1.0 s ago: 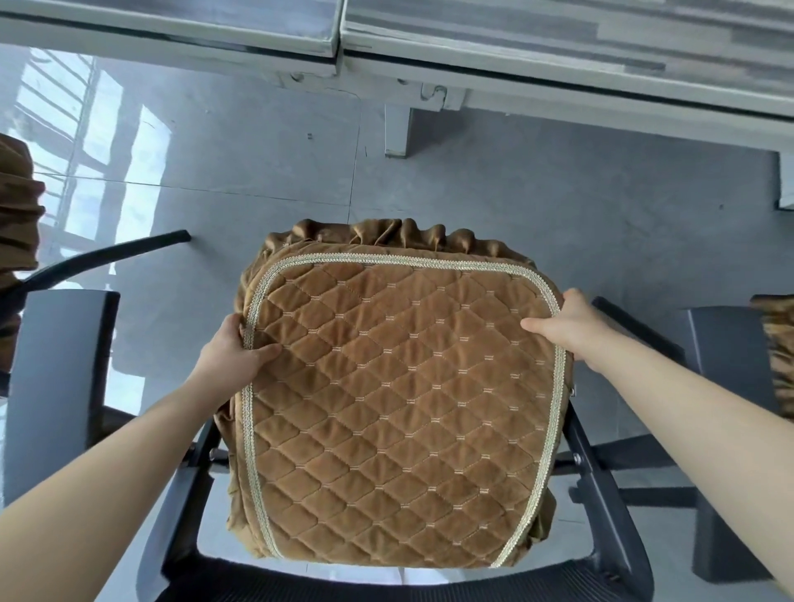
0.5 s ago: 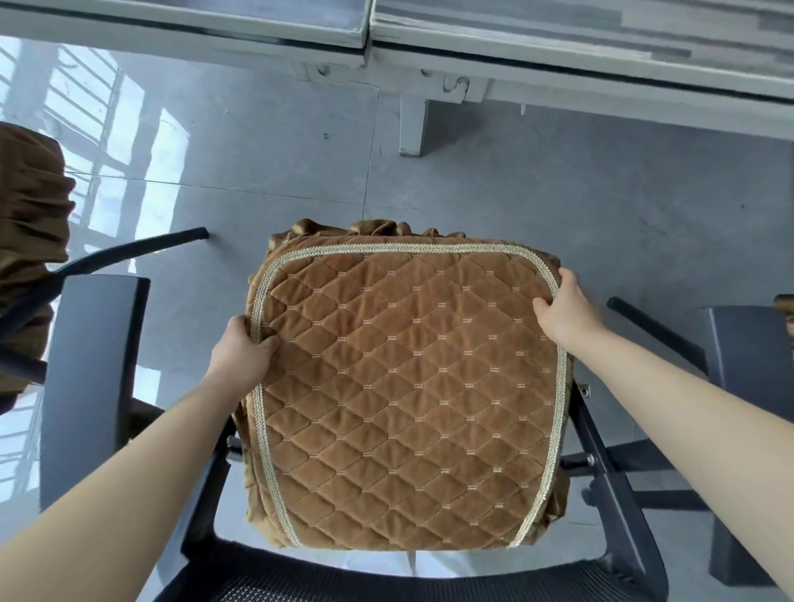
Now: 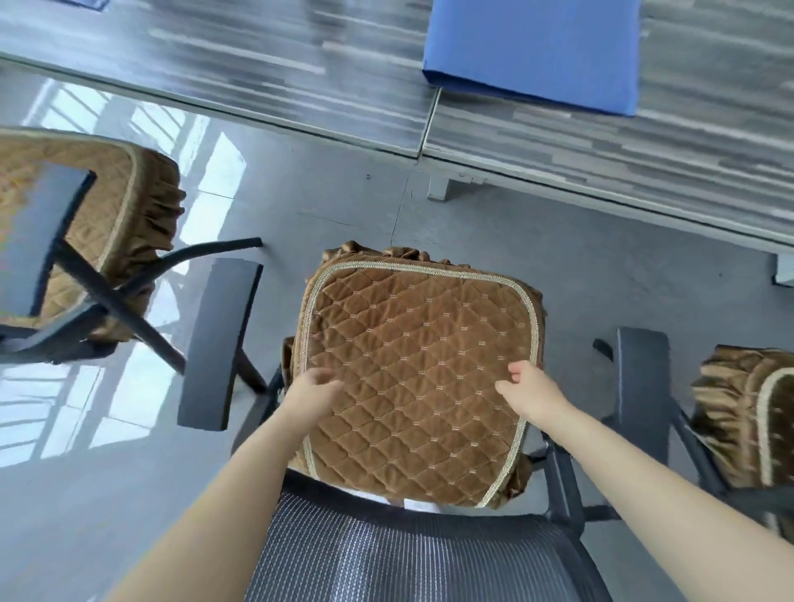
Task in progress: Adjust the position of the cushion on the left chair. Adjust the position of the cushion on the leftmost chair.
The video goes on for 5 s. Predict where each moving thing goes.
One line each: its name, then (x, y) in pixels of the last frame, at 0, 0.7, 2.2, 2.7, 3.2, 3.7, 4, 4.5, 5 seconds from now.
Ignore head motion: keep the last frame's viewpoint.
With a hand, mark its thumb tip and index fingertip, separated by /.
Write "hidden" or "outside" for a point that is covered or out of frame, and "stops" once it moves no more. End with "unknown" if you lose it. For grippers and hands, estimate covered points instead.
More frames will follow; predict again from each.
brown quilted seat cushion: (68, 230) (68, 230) (68, 230) (68, 230) (60, 237) (87, 244) (74, 254) (72, 272) (75, 276)
left hand: (341, 386)/(333, 371) outside outside outside outside outside outside outside outside
right hand: (497, 383)/(510, 365) outside outside outside (23, 251)/(59, 263) (87, 255)/(126, 258) (74, 263)/(114, 260) (67, 305)/(78, 308) (93, 179)/(124, 172)

